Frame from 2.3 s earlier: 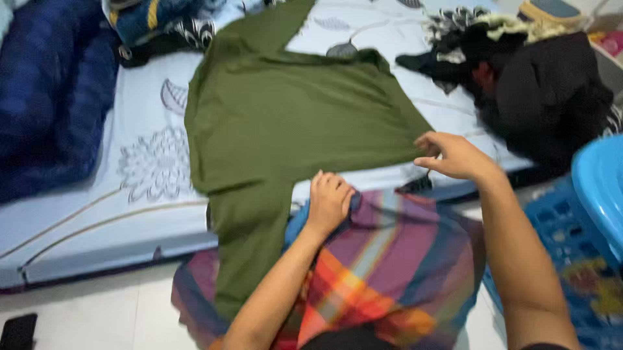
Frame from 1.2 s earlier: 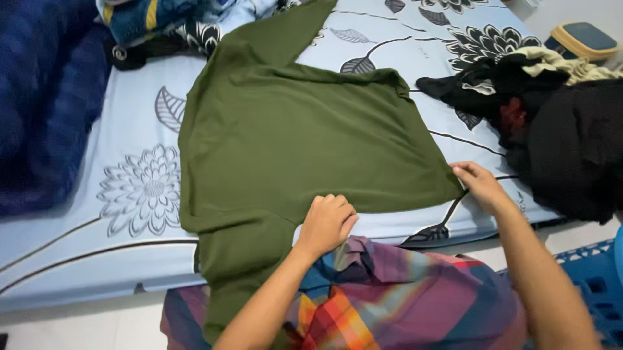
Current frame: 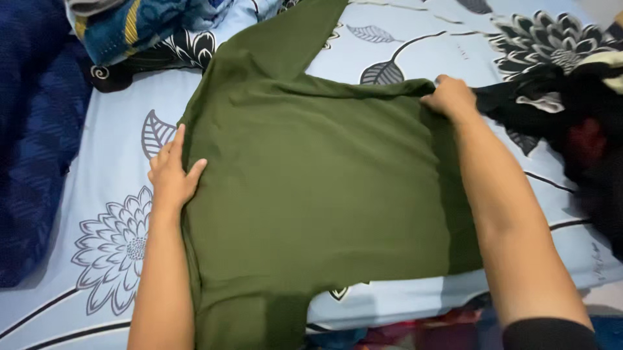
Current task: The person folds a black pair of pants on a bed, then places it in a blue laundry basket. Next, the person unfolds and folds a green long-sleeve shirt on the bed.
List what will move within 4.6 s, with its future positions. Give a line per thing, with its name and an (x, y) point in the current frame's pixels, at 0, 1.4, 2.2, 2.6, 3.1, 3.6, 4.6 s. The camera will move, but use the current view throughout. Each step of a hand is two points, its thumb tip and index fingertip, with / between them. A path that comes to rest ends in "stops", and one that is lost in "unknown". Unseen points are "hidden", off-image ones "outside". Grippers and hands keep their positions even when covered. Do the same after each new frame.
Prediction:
green long-sleeve shirt: (313, 185) (316, 193) (329, 218) (349, 225) (319, 217) (333, 205) (344, 208)
left hand: (204, 165)/(186, 132) (177, 242)/(160, 215) (199, 313)/(167, 281) (213, 322)/(184, 289) (187, 174)/(161, 163) (190, 157)/(179, 159) (281, 175)/(255, 140)
right hand: (424, 101)/(443, 85) (496, 225)/(514, 214) (502, 229)/(515, 237) (531, 242)/(544, 248) (476, 177)/(495, 177) (479, 137)/(486, 143) (364, 138)/(375, 113)

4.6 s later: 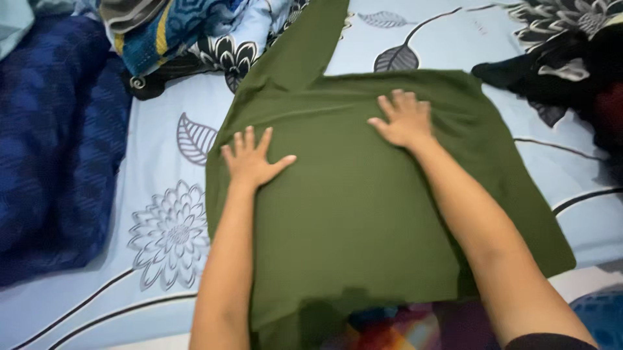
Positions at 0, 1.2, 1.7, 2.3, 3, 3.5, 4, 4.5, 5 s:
green long-sleeve shirt: (355, 192) (344, 191) (350, 193) (351, 191) (346, 193) (345, 188) (354, 193) (348, 193) (341, 185)
left hand: (292, 161)/(266, 129) (298, 131)/(297, 110) (264, 138)/(258, 117) (264, 134)/(258, 113) (266, 135)/(260, 113) (264, 133)/(257, 115) (315, 176)/(306, 150) (253, 198)/(232, 172) (253, 199)/(233, 173)
right hand: (372, 122)/(384, 97) (303, 111)/(299, 96) (425, 101)/(436, 84) (455, 87)/(455, 87) (304, 150)/(308, 120) (423, 111)/(440, 89) (351, 170)/(359, 141) (485, 167)/(510, 146) (535, 212)/(536, 216)

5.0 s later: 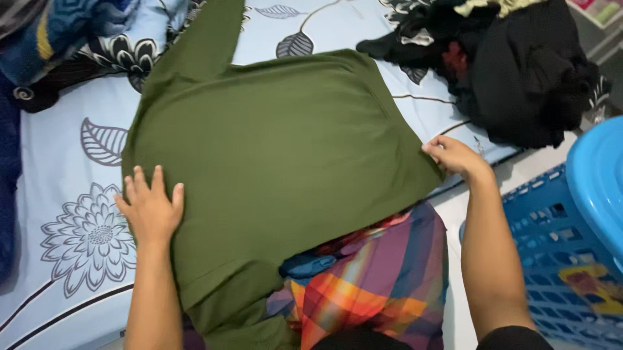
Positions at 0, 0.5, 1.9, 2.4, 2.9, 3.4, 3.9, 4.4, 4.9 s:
green long-sleeve shirt: (268, 157) (263, 158) (273, 154) (273, 154) (275, 155) (273, 155) (271, 155) (277, 160) (267, 171)
left hand: (185, 184)/(160, 163) (324, 231)/(320, 220) (323, 241)/(311, 234) (323, 239)/(310, 233) (324, 239)/(311, 233) (323, 238)/(312, 232) (323, 240)/(312, 235) (317, 248)/(311, 229) (235, 170)/(217, 146)
right hand: (427, 149)/(430, 153) (446, 154)/(449, 153) (387, 105)/(401, 108) (401, 105)/(401, 105) (404, 101)/(407, 109) (402, 108)/(403, 112) (405, 108)/(406, 109) (406, 98)/(410, 105) (246, 177)/(242, 147)

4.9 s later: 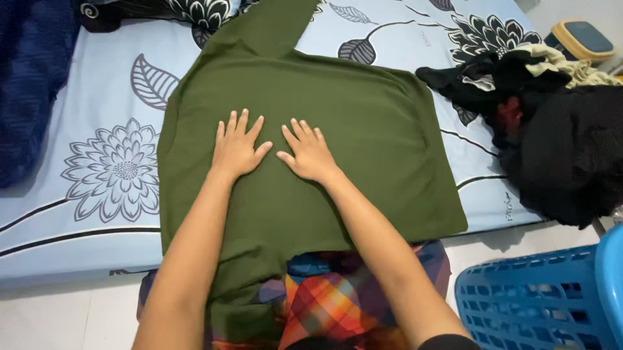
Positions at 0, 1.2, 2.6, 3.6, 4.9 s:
green long-sleeve shirt: (300, 156) (305, 156) (312, 171) (319, 167) (311, 166)
left hand: (270, 144)/(260, 116) (162, 150)/(145, 156) (221, 202)/(198, 174) (286, 165)/(276, 134) (262, 111)/(246, 87)
right hand: (278, 155)/(284, 125) (447, 182)/(461, 171) (389, 172)/(397, 158) (330, 159)/(335, 129) (328, 113)/(338, 94)

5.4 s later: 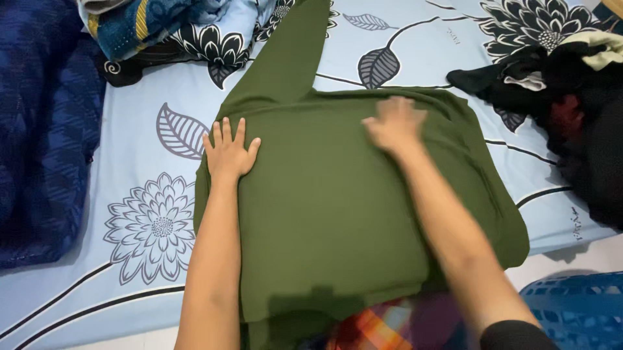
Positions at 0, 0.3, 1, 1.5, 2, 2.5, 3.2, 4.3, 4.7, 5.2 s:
green long-sleeve shirt: (346, 194) (349, 198) (349, 194) (339, 192) (334, 200) (341, 206) (349, 205) (336, 210) (347, 203) (353, 210)
left hand: (257, 140)/(240, 120) (253, 142)/(242, 119) (257, 142)/(244, 121) (311, 129)/(303, 107) (263, 141)/(248, 121) (286, 187)/(271, 159) (334, 248)/(316, 214) (343, 259)/(326, 223) (272, 262)/(247, 231) (332, 268)/(314, 229)
right hand: (366, 122)/(383, 101) (254, 168)/(256, 135) (371, 114)/(387, 93) (348, 127)/(358, 103) (360, 146)/(370, 119) (379, 174)/(391, 142) (375, 228)/(388, 196) (358, 248)/(364, 215) (431, 235)/(453, 205) (370, 256)/(380, 220)

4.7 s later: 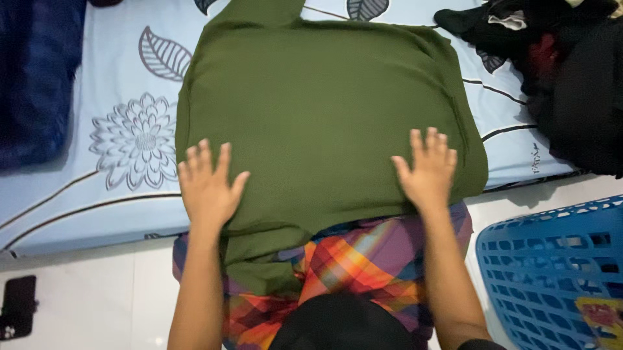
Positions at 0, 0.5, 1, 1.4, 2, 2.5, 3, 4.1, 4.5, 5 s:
left hand: (247, 171)/(224, 141) (301, 177)/(286, 139) (264, 173)/(247, 142) (234, 172)/(212, 147) (313, 194)/(308, 159) (240, 186)/(222, 156) (311, 159)/(302, 126) (294, 117)/(280, 85) (244, 107)/(224, 81) (293, 95)/(285, 69)
right hand: (396, 158)/(418, 131) (338, 171)/(348, 136) (378, 172)/(397, 141) (415, 166)/(438, 142) (322, 184)/(330, 152) (412, 173)/(430, 143) (317, 157)/(325, 123) (345, 112)/(356, 81) (402, 95)/(421, 72) (316, 90)/(324, 63)

